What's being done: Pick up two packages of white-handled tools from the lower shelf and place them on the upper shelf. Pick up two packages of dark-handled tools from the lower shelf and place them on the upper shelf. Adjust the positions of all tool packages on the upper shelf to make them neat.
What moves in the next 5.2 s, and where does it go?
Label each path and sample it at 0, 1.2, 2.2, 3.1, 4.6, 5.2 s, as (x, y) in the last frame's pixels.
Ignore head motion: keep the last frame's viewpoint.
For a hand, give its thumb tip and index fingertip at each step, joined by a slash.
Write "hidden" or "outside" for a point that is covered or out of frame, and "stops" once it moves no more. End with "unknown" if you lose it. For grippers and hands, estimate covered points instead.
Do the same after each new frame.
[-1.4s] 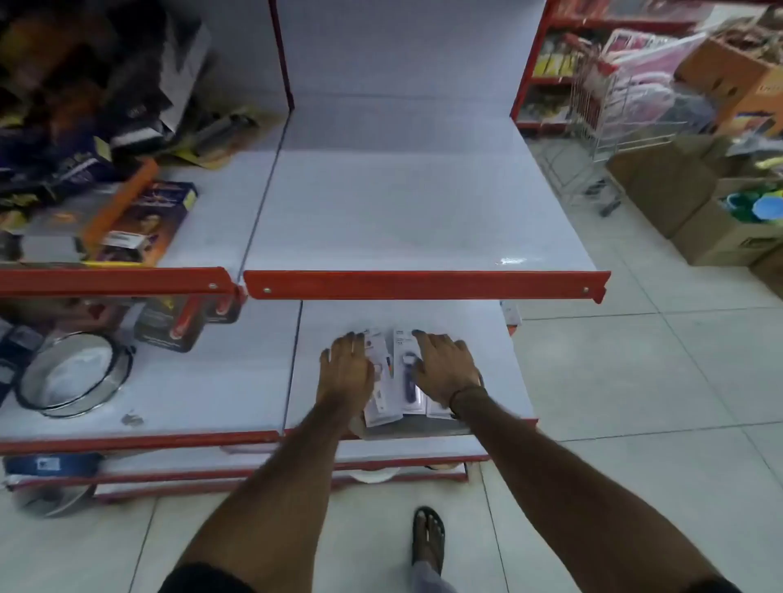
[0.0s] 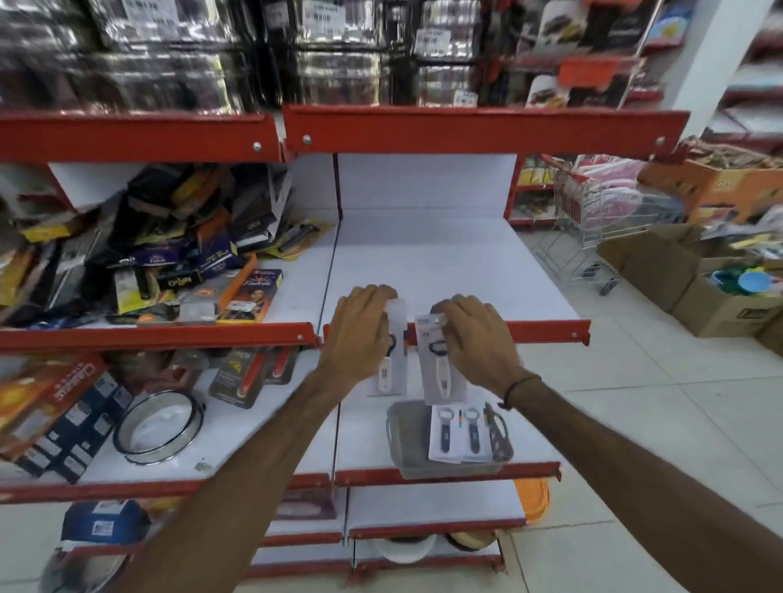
white-handled bottle opener package: (388, 350) (388, 303) (382, 302) (382, 302) (381, 302) (381, 309)
white-handled bottle opener package: (440, 358) (425, 302) (417, 300) stops
dark-handled bottle opener package: (445, 432) (445, 432) (444, 432) (464, 330) (462, 303) (464, 298)
dark-handled bottle opener package: (473, 432) (473, 432) (475, 430) (524, 336) (501, 303) (501, 303)
left hand: (376, 313)/(392, 297) (383, 277)/(385, 262) (440, 420)/(440, 393) (466, 286)/(471, 271) (384, 320)/(383, 293) (415, 313)/(415, 281)
right hand: (450, 325)/(439, 315) (449, 273)/(442, 270) (472, 398)/(469, 377) (531, 293)/(520, 284) (429, 321)/(417, 294) (478, 316)/(464, 280)

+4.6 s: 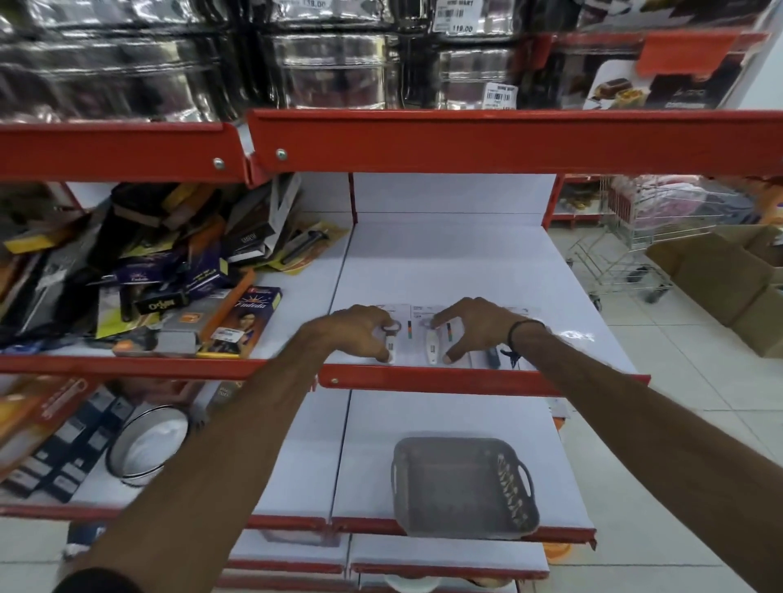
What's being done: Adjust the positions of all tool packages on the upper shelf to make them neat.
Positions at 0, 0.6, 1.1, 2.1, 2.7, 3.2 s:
left hand: (390, 360)/(393, 323) (427, 353)/(431, 311) (423, 362)/(433, 321) (425, 366)/(433, 324) (425, 365)/(432, 324) (466, 351)/(456, 315)
right hand: (444, 363)/(433, 326) (505, 361)/(490, 311) (502, 364)/(486, 323) (484, 363)/(476, 325) (477, 362)/(475, 325) (520, 354)/(513, 308)

